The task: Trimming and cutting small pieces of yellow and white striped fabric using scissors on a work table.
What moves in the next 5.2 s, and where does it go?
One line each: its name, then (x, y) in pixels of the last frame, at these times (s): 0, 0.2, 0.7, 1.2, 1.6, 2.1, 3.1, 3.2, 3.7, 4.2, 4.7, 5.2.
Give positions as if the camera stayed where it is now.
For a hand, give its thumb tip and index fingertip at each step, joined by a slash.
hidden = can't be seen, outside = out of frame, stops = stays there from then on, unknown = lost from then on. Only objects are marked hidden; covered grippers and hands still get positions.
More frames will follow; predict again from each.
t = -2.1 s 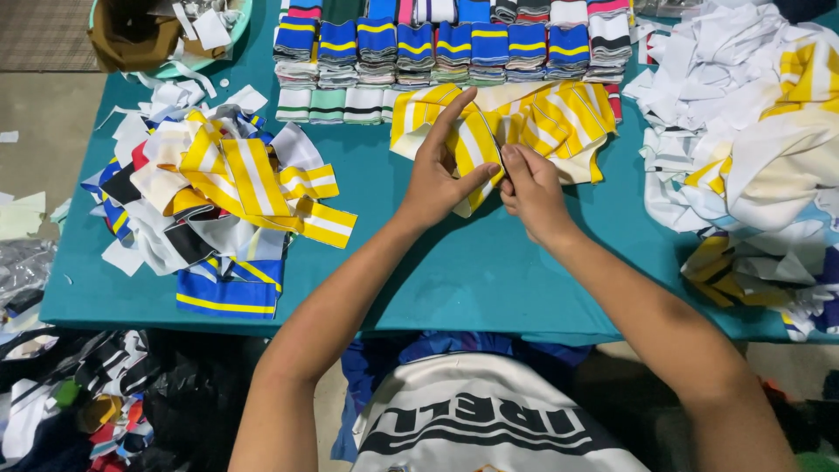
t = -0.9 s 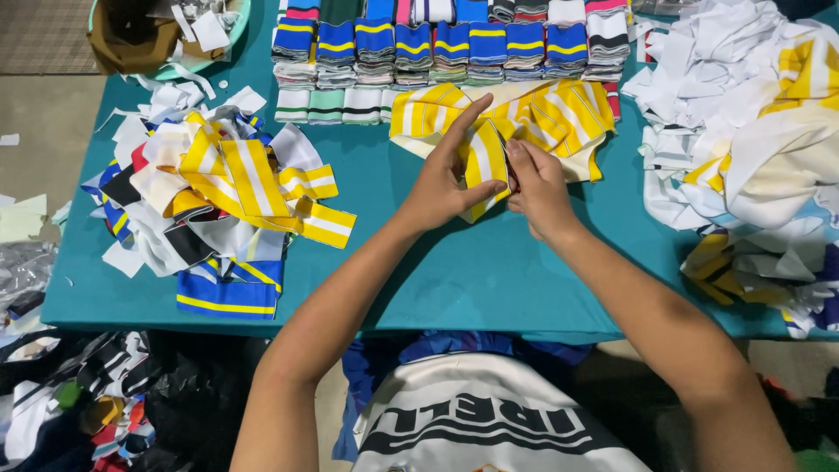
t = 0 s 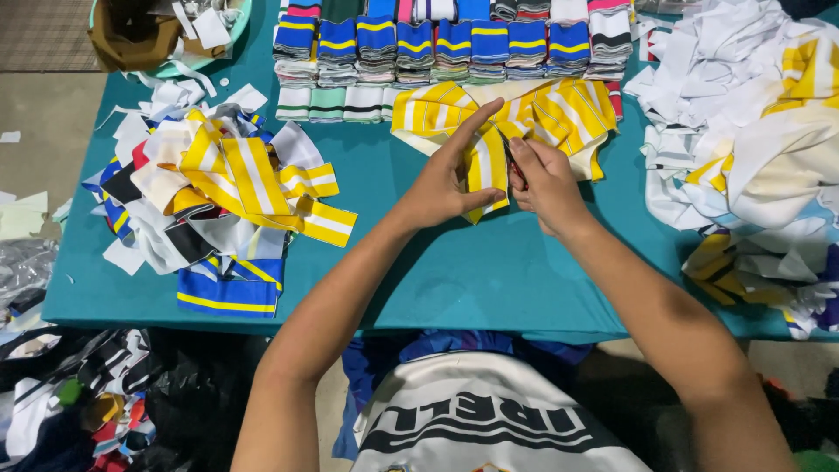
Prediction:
small thread snip scissors: (514, 168) (516, 168) (513, 163) (546, 134) (563, 121) (595, 114) (537, 146) (529, 145) (499, 154) (509, 167) (505, 162) (503, 159)
left hand: (505, 196)/(500, 100) (502, 197)/(498, 99) (503, 201)/(499, 99) (463, 125)/(465, 90) (440, 114)/(428, 59) (412, 124)/(407, 65) (461, 151)/(466, 102) (470, 148)/(468, 93) (479, 147)/(465, 88) (483, 161)/(479, 101) (487, 170)/(484, 100) (488, 176)/(484, 100)
right hand: (512, 136)/(512, 177) (514, 136)/(513, 176) (513, 137)/(506, 170) (531, 151)/(545, 122) (541, 130)/(554, 117) (583, 108)/(583, 95) (528, 146)/(524, 130) (516, 147)/(517, 137) (512, 140)/(514, 194) (507, 133)/(507, 176) stops

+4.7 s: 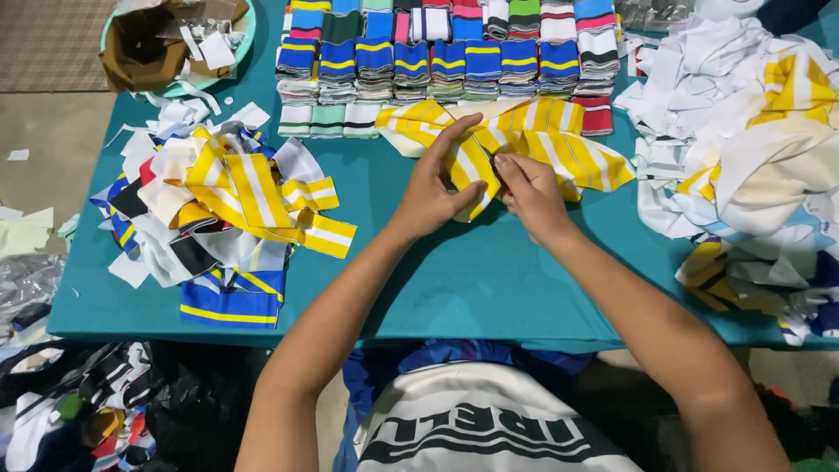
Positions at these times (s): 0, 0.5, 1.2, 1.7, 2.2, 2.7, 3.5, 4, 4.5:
small thread snip scissors: (499, 174) (497, 172) (502, 175) (508, 167) (579, 136) (562, 149) (579, 103) (510, 160) (504, 166)
left hand: (482, 182)/(477, 115) (483, 188)/(477, 115) (489, 197)/(488, 117) (475, 171)/(465, 107) (436, 130)/(420, 84) (465, 164)/(476, 129) (485, 119)/(496, 90) (474, 149)/(493, 127) (472, 149)/(459, 101)
right hand: (498, 151)/(503, 190) (499, 153)/(498, 191) (503, 151)/(501, 192) (505, 151)/(501, 175) (562, 131)/(560, 122) (541, 128)/(531, 130) (551, 90)/(553, 71) (512, 143)/(496, 161) (507, 155)/(498, 182)

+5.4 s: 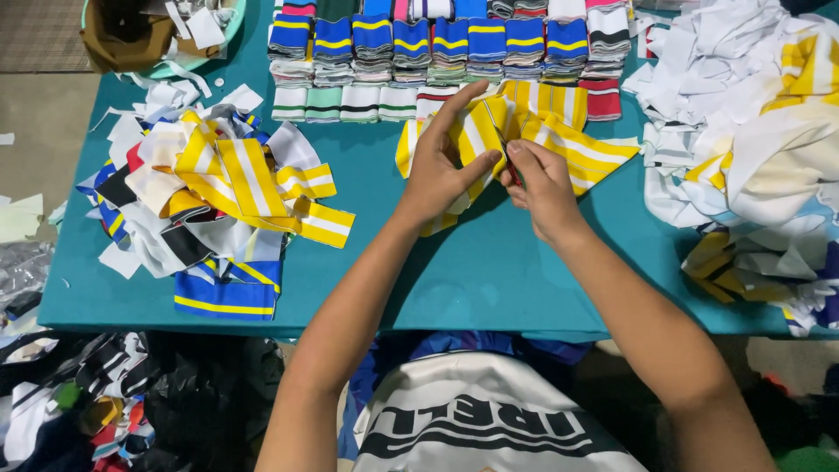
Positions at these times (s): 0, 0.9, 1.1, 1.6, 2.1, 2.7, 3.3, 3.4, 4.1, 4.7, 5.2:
left hand: (500, 151)/(485, 87) (505, 161)/(492, 89) (505, 160)/(492, 87) (486, 138)/(479, 87) (494, 147)/(477, 83) (498, 155)/(478, 83) (495, 154)/(478, 77) (492, 153)/(472, 73) (497, 158)/(481, 76) stops

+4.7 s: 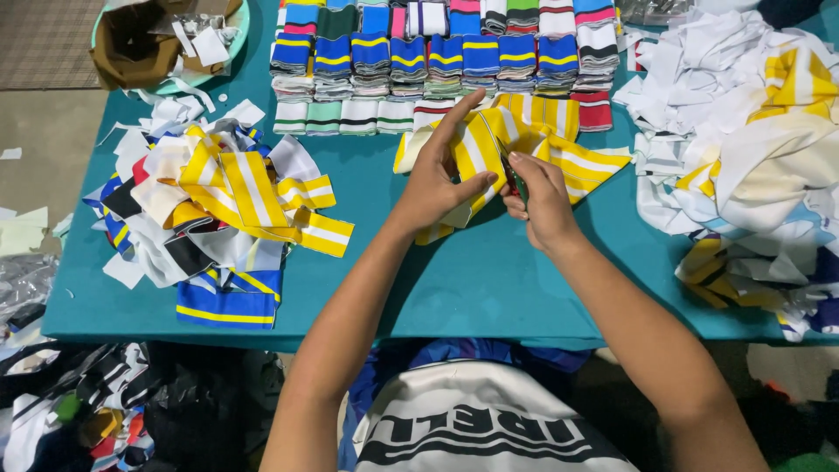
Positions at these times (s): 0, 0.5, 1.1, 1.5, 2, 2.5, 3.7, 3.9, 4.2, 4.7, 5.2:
small thread snip scissors: (513, 174) (508, 173) (507, 171) (507, 172) (513, 175) (513, 175) (555, 130) (513, 155) (492, 168) (497, 164) (498, 164)
left hand: (496, 173)/(481, 95) (495, 172)/(480, 94) (498, 176)/(482, 93) (498, 177)/(482, 93) (506, 194)/(497, 92) (500, 200)/(500, 97) (451, 135)/(452, 103) (458, 145)/(458, 103) (469, 148)/(465, 93) (486, 162)/(482, 95) (488, 163)/(478, 94)
right hand: (512, 155)/(507, 177) (504, 155)/(497, 170) (505, 154)/(497, 166) (505, 153)/(498, 169) (509, 142)/(504, 177) (510, 143)/(505, 180) (542, 132)/(543, 112) (525, 132)/(494, 156) (502, 149)/(483, 184) (505, 145)/(489, 183) (506, 147)/(494, 181)

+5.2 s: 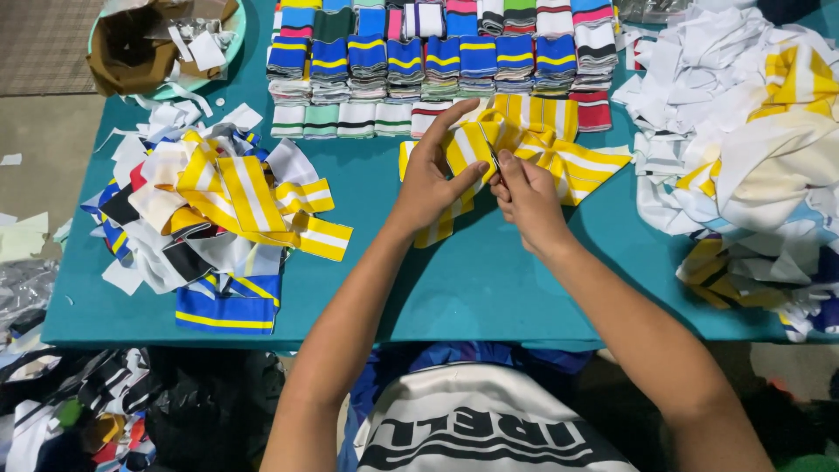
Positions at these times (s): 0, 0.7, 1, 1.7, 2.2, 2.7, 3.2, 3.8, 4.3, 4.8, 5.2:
small thread snip scissors: (497, 167) (499, 170) (501, 169) (501, 171) (503, 170) (501, 169) (546, 137) (563, 137) (556, 131) (506, 166) (500, 174)
left hand: (487, 165)/(476, 96) (493, 174)/(474, 94) (497, 180)/(482, 96) (496, 184)/(484, 96) (496, 192)/(493, 104) (495, 200)/(498, 106) (441, 122)/(457, 98) (472, 165)/(470, 95) (474, 152)/(476, 99) (478, 150)/(452, 82) (492, 171)/(476, 93)
right hand: (505, 150)/(493, 183) (503, 148)/(501, 190) (503, 147)/(504, 189) (502, 146)/(504, 190) (503, 146)/(503, 189) (505, 148)/(502, 187) (523, 131)/(535, 135) (536, 141)/(540, 110) (534, 143)/(529, 133) (519, 138)/(493, 185) (509, 145)/(485, 194)

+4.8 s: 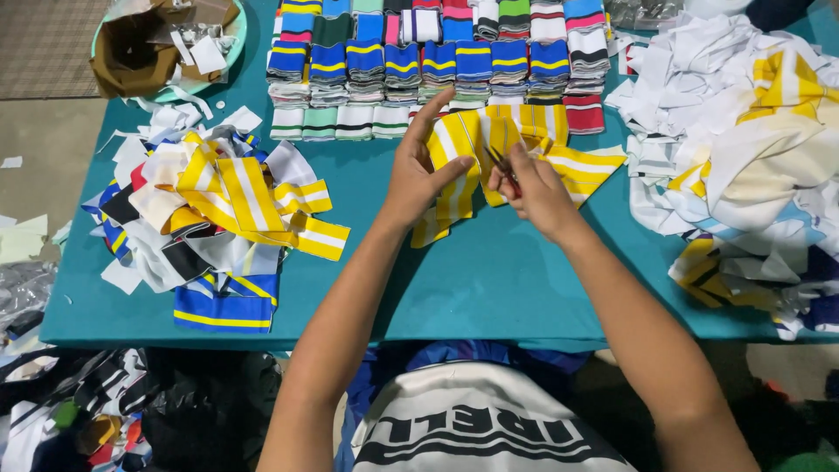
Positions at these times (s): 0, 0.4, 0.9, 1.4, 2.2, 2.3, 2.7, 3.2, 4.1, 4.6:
yellow and white striped fabric: (493, 147) (504, 146) (506, 144) (507, 144) (510, 145) (510, 144) (506, 144) stops
left hand: (476, 153)/(450, 87) (490, 174)/(474, 97) (489, 176)/(474, 100) (489, 178)/(473, 100) (497, 188)/(484, 106) (494, 187)/(481, 105) (498, 192)/(487, 108) (496, 194)/(484, 109) (478, 161)/(469, 106) (482, 166)/(471, 103)
right hand: (516, 142)/(491, 188) (506, 149)/(484, 197) (501, 150)/(490, 191) (503, 148)/(493, 191) (501, 147)/(506, 190) (500, 147)/(503, 191) (513, 142)/(502, 186) (501, 142)/(501, 187) stops

